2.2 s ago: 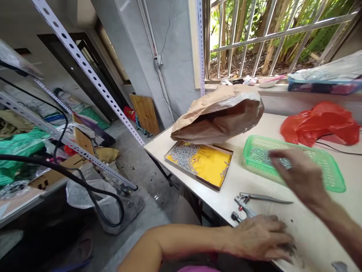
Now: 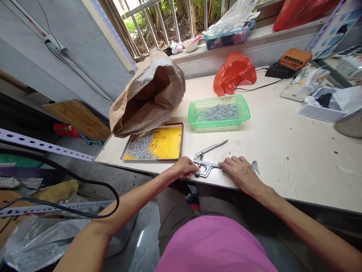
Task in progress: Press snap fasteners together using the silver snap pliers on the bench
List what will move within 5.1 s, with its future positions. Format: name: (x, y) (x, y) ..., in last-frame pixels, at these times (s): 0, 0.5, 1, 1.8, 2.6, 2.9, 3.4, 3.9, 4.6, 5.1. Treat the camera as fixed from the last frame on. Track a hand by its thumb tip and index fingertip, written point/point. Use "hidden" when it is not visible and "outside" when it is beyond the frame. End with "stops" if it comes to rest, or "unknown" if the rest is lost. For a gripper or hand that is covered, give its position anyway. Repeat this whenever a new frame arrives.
silver snap pliers: (210, 162) (211, 161) (211, 162) (216, 160) (219, 163) (213, 160) (210, 161) (209, 168) (208, 164) (209, 164)
left hand: (202, 170)/(196, 173) (201, 170)/(198, 173) (202, 171)/(197, 175) (213, 170)/(212, 160) (218, 168)/(215, 165) (220, 171)/(223, 163) unknown
right hand: (226, 167)/(221, 167) (220, 171)/(218, 152) (221, 171)/(217, 145) (222, 167)/(221, 156) (223, 165)/(224, 165) (223, 157)/(221, 154) (199, 168)/(200, 173) (187, 149)/(187, 152) (217, 171)/(214, 168) (219, 168)/(219, 171)

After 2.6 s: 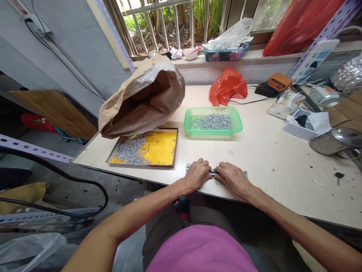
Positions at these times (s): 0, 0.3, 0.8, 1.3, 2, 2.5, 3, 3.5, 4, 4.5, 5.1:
silver snap pliers: (213, 172) (207, 168) (205, 169) (204, 176) (203, 172) (203, 172) (204, 171) (204, 172) (204, 173) (212, 171) (212, 173)
left hand: (211, 177)/(208, 174) (214, 180)/(217, 172) unknown
right hand: (216, 174)/(217, 174) (217, 166)/(215, 162) (193, 177)/(194, 181) (183, 157)/(183, 159) (211, 180)/(207, 177) (213, 177)/(212, 180) (213, 178)/(212, 179) (215, 184)/(211, 155) (215, 181)/(215, 163) (216, 180)/(215, 167) (216, 176)/(216, 176)

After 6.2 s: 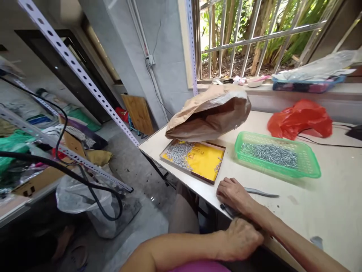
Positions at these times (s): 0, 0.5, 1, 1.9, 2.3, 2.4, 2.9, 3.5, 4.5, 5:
silver snap pliers: (243, 204) (243, 206) (247, 201) (250, 197) (251, 197) (251, 197) (250, 199) (248, 199) (260, 203) (253, 201)
left hand: (256, 244)/(257, 244) (191, 156)/(188, 158) (189, 154)/(189, 156) (236, 197)/(232, 199) (237, 198)/(231, 200) (237, 199)/(230, 200) (239, 206)/(229, 205) (238, 206)/(226, 205) (256, 211)/(254, 201) (259, 219)/(263, 215)
right hand: (220, 192)/(220, 196) (270, 161)/(272, 151) (259, 217)/(255, 216) (266, 212)/(261, 213) (267, 211)/(262, 214) (267, 211)/(263, 214) (261, 213)/(259, 204) (258, 214)/(257, 183) (263, 213)/(264, 208) (268, 206)/(267, 204)

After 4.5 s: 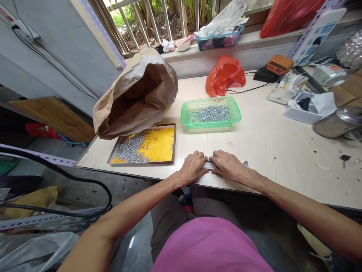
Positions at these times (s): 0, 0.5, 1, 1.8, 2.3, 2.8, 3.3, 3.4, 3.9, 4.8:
silver snap pliers: (208, 164) (202, 166) (198, 172) (196, 164) (197, 171) (197, 171) (197, 171) (197, 171) (201, 165) (202, 165)
left hand: (208, 171)/(206, 164) (210, 176)/(213, 172) (217, 195)/(224, 194) (147, 154)/(150, 153) (148, 161)/(149, 162) (145, 158)/(148, 160) (150, 146)/(151, 149) (157, 151)/(158, 154) (187, 168)/(188, 170) (192, 173)/(188, 178)
right hand: (213, 169)/(214, 165) (214, 163)/(214, 161) (189, 171)/(190, 173) (189, 172)/(192, 174) (187, 136)/(188, 137) (210, 154)/(209, 150) (171, 151)/(169, 148) (173, 151)/(171, 149) (217, 174)/(214, 173) (222, 173)/(215, 174)

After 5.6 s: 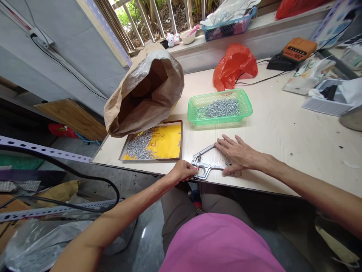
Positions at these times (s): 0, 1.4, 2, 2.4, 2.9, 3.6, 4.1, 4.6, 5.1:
silver snap pliers: (209, 162) (217, 161) (210, 160) (206, 162) (201, 163) (205, 160) (209, 160) stops
left hand: (200, 172)/(197, 175) (216, 166)/(213, 162) (223, 175)/(227, 171) (221, 180)/(224, 177) (154, 153)/(155, 155) (187, 164)/(187, 165) (203, 170)/(198, 175) stops
right hand: (222, 173)/(214, 145) (221, 164)/(223, 165) (221, 144)/(222, 147) (190, 166)/(194, 169) (208, 108)/(208, 108) (217, 164)/(217, 167) (222, 164)/(222, 167) (220, 170)/(214, 144) (219, 167)/(213, 147)

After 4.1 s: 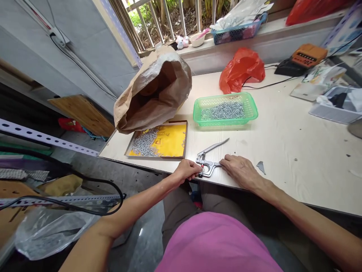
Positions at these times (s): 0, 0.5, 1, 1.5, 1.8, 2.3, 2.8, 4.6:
silver snap pliers: (213, 160) (213, 161) (213, 160) (214, 160) (218, 160) (221, 164) (216, 161) (210, 167)
left hand: (205, 169)/(200, 174) (206, 171)/(201, 174) (207, 171)/(199, 175) (204, 167)/(202, 166) (217, 169)/(218, 151) (219, 167)/(215, 164) (224, 174)/(229, 169) (155, 151)/(156, 153)
right hand: (225, 165)/(225, 168) (222, 171)/(217, 144) (222, 168)/(216, 148) (222, 167)/(219, 153) (223, 169)/(219, 153) (224, 165)/(228, 166) (229, 154)/(227, 152) (218, 157)/(213, 154)

